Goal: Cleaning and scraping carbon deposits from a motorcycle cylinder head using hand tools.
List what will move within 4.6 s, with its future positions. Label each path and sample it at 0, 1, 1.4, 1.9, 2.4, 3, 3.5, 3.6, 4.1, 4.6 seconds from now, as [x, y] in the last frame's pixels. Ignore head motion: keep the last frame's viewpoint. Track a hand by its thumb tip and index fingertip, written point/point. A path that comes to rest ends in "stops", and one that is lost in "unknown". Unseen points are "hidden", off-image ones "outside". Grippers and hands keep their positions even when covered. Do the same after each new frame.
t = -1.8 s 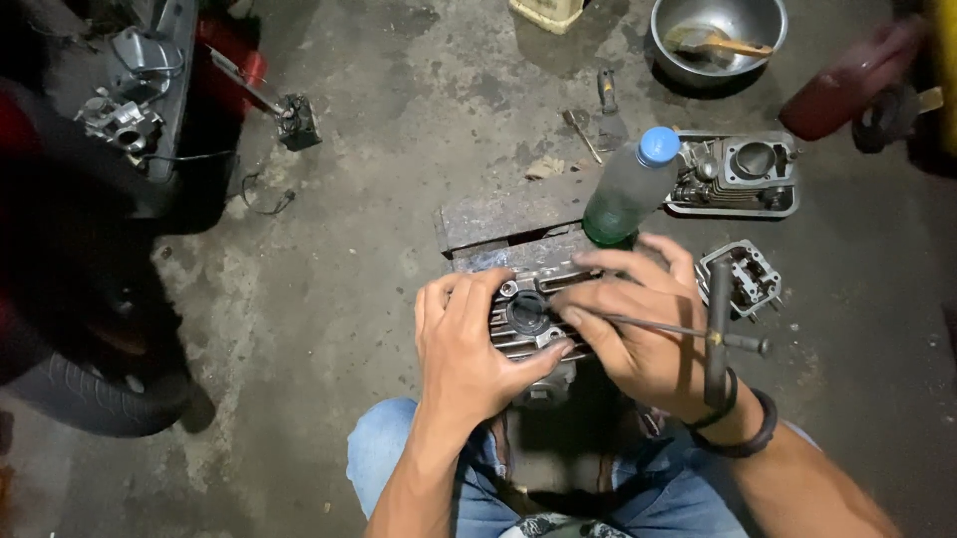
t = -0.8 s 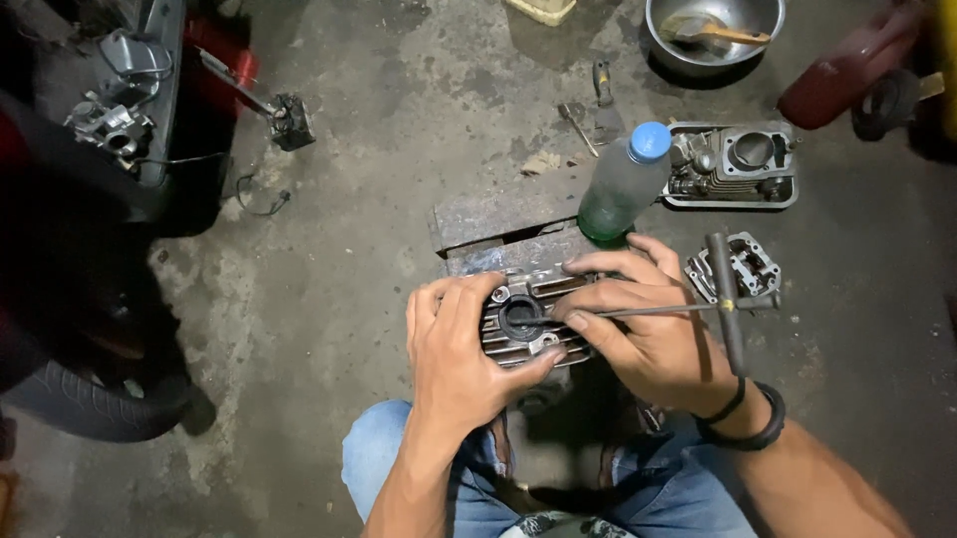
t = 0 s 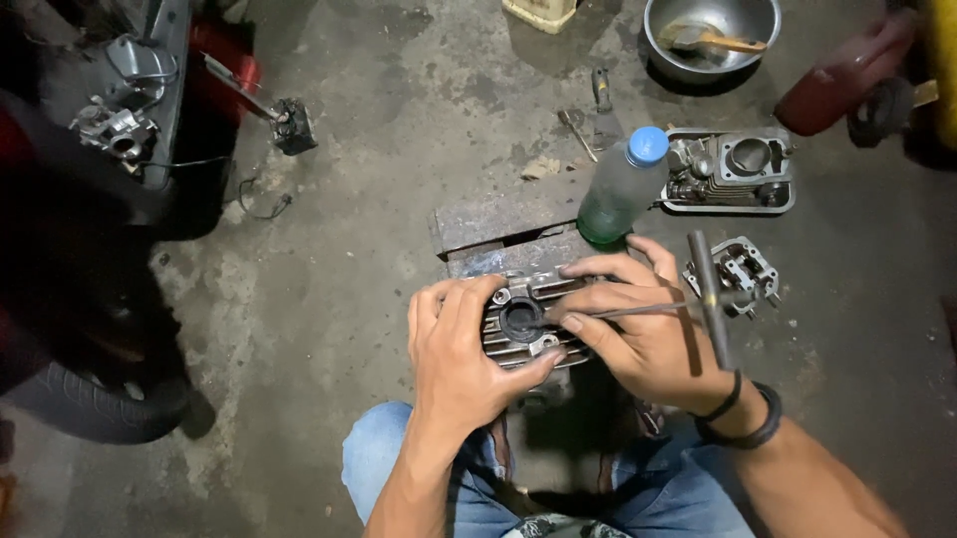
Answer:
finned motorcycle cylinder head: [526, 330] [522, 314] [525, 316] [520, 318] [522, 317] [523, 327] [522, 351] [517, 349] [494, 335] [494, 340]
T-handle metal scraping tool: [658, 308] [665, 343] [654, 376] [753, 357] [682, 369] [834, 362] [779, 354] [777, 349] [699, 361] [601, 371]
left hand: [553, 358]/[503, 280] [548, 334]/[494, 261] [545, 331]/[490, 258] [539, 329]/[486, 260] [540, 333]/[488, 260] [540, 347]/[493, 272] [538, 384]/[503, 304] [533, 382]/[496, 301] [506, 396]/[453, 285] [515, 391]/[462, 289]
right hand: [571, 322]/[554, 322] [651, 328]/[652, 316] [637, 367]/[651, 343] [694, 335]/[672, 322] [649, 342]/[662, 334] [782, 299]/[763, 296] [700, 338]/[709, 310] [704, 334]/[705, 310] [620, 347]/[595, 335] [534, 366]/[533, 352]

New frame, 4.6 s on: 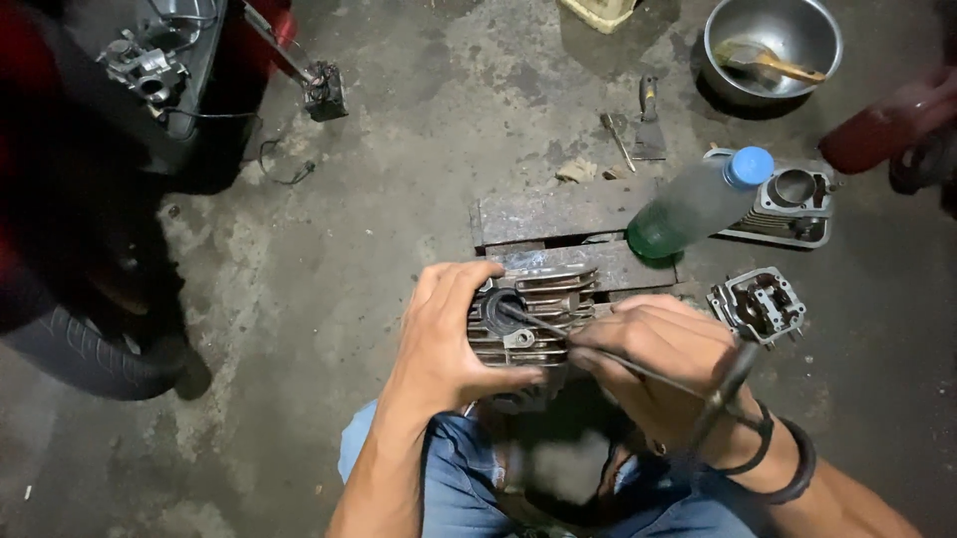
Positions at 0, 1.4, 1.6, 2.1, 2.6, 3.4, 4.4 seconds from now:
T-handle metal scraping tool: [646, 374] [633, 388] [636, 398] [645, 384] [641, 404] [640, 405] [647, 390]
left hand: [541, 380]/[500, 270] [529, 397]/[509, 283] [527, 396]/[510, 284] [529, 400]/[514, 285] [529, 400]/[514, 284] [529, 399]/[514, 283] [537, 394]/[515, 279]
right hand: [574, 359]/[575, 344] [575, 382]/[573, 364] [576, 383]/[567, 368] [596, 377]/[580, 359] [581, 377]/[572, 357] [576, 380]/[564, 362] [588, 395]/[583, 361]

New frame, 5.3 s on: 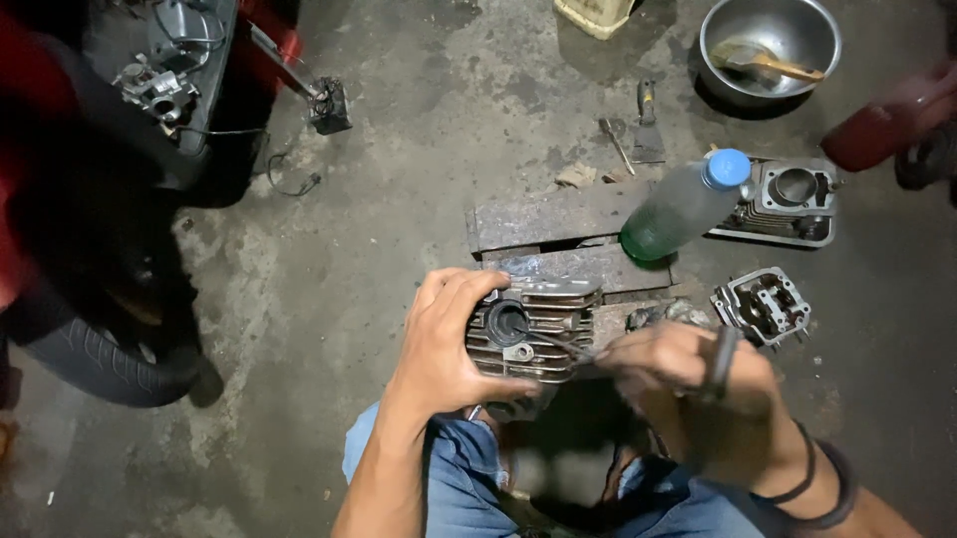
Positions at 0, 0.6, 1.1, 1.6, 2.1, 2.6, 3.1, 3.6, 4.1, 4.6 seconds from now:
T-handle metal scraping tool: [636, 374] [624, 384] [615, 400] [609, 386] [624, 375] [622, 377] [633, 372] [623, 388] [632, 394] [638, 391]
right hand: [617, 383]/[604, 374] [589, 376]/[577, 369] [582, 396]/[573, 376] [571, 378]/[565, 366] [579, 364]/[577, 359] [577, 370]/[574, 362] [595, 364]/[585, 357] [570, 374]/[567, 365] [574, 378]/[573, 367] [579, 379]/[580, 373]

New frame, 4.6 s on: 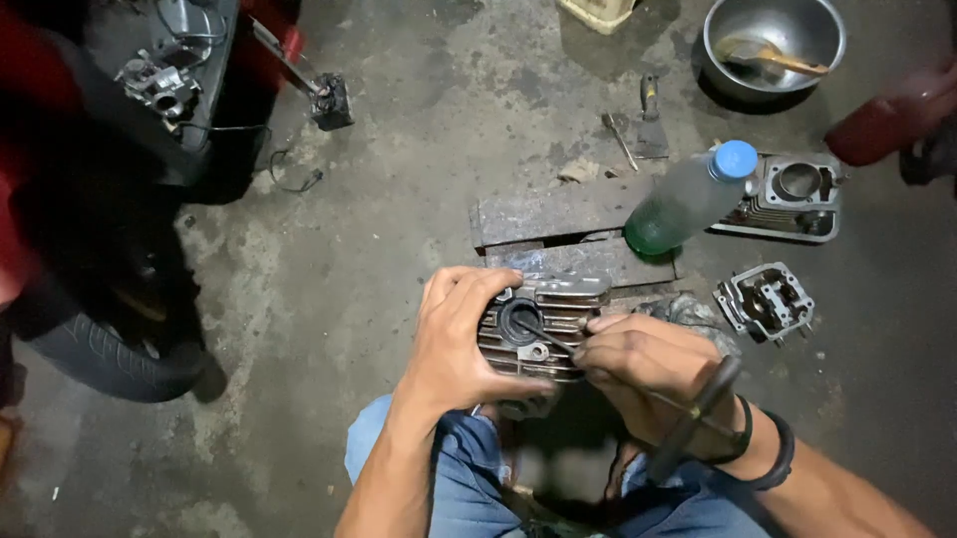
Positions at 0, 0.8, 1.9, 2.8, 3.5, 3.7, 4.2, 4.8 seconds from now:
T-handle metal scraping tool: [643, 387] [632, 393] [639, 379] [636, 379] [630, 372] [624, 375] [632, 375] [634, 374]
right hand: [583, 376]/[584, 369] [575, 367]/[567, 362] [583, 361]/[577, 362] [588, 359]/[578, 359] [581, 355]/[569, 353] stops

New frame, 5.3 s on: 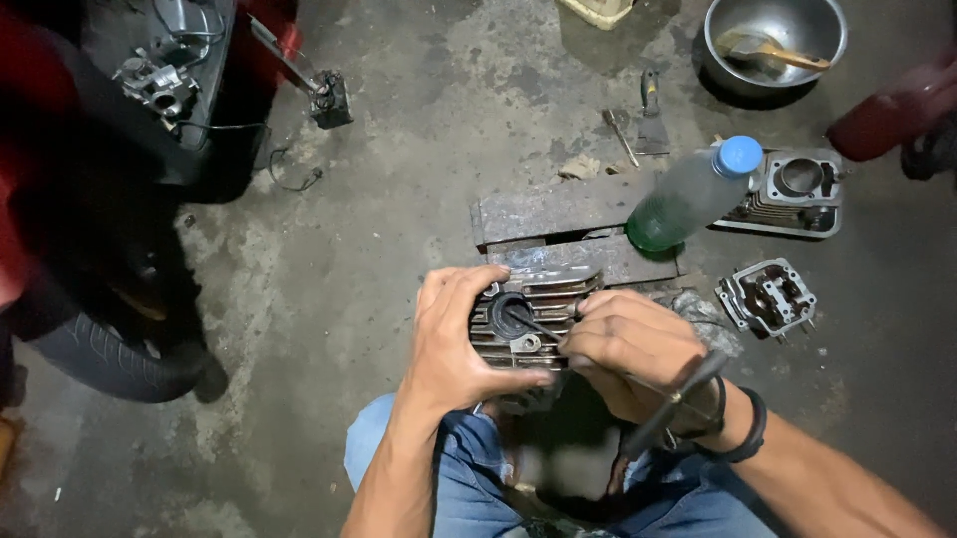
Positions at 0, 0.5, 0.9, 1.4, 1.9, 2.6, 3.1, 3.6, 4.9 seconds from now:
finned motorcycle cylinder head: [529, 326] [526, 323] [528, 326] [529, 325] [528, 326] [527, 326] [526, 316] [521, 313] [503, 315]
T-handle metal scraping tool: [628, 377] [615, 366] [614, 375] [610, 390] [610, 392] [620, 392] [699, 369] [691, 346] [620, 249]
left hand: [557, 385]/[509, 275] [555, 381]/[505, 273] [558, 385]/[507, 276] [558, 385]/[510, 274] [554, 387]/[509, 275] [555, 389]/[509, 273] [545, 369]/[497, 270] [547, 363]/[480, 271] [516, 364]/[444, 276]
right hand: [566, 356]/[565, 359] [558, 345]/[554, 343] [555, 353]/[554, 354] [553, 365]/[550, 366] [550, 368]/[553, 371] [561, 359]/[556, 368] [645, 370]/[625, 341] [674, 411]/[641, 317] [609, 325]/[615, 271]

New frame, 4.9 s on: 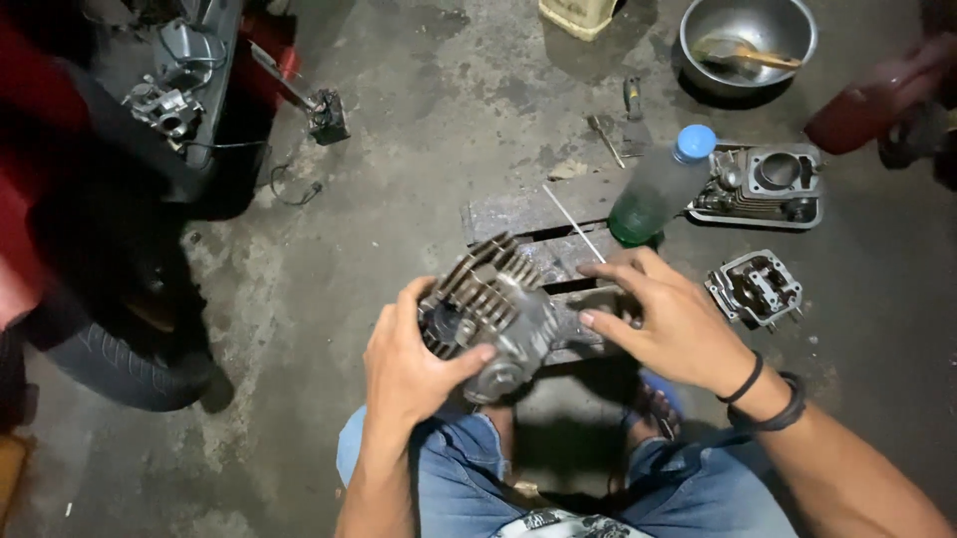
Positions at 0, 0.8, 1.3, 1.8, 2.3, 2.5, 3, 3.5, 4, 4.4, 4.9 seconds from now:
finned motorcycle cylinder head: [486, 317] [476, 322] [483, 320] [515, 277] [521, 272] [522, 274] [509, 271] stops
T-handle metal scraping tool: [594, 250] [549, 330] [557, 283] [562, 228] [580, 226] [580, 226] [603, 222] [581, 334] [556, 314] [541, 316] [541, 309]
left hand: [499, 362]/[429, 283] [469, 353]/[430, 295] [473, 361]/[437, 284] [507, 292]/[455, 258] [512, 260]/[463, 200] [515, 287]/[486, 220] [473, 246]/[477, 215] [473, 245]/[479, 216] [475, 248]/[479, 219] [464, 250]/[473, 221] [443, 245]/[459, 223]
right hand: [587, 322]/[591, 271] [536, 367]/[555, 318] [554, 365]/[563, 290] [592, 278]/[566, 236] [596, 265]/[565, 225] [596, 265]/[567, 227] [640, 265]/[617, 222] [616, 357]/[605, 339] [593, 333]/[579, 325] [575, 344]/[592, 342] [573, 334]/[570, 317]

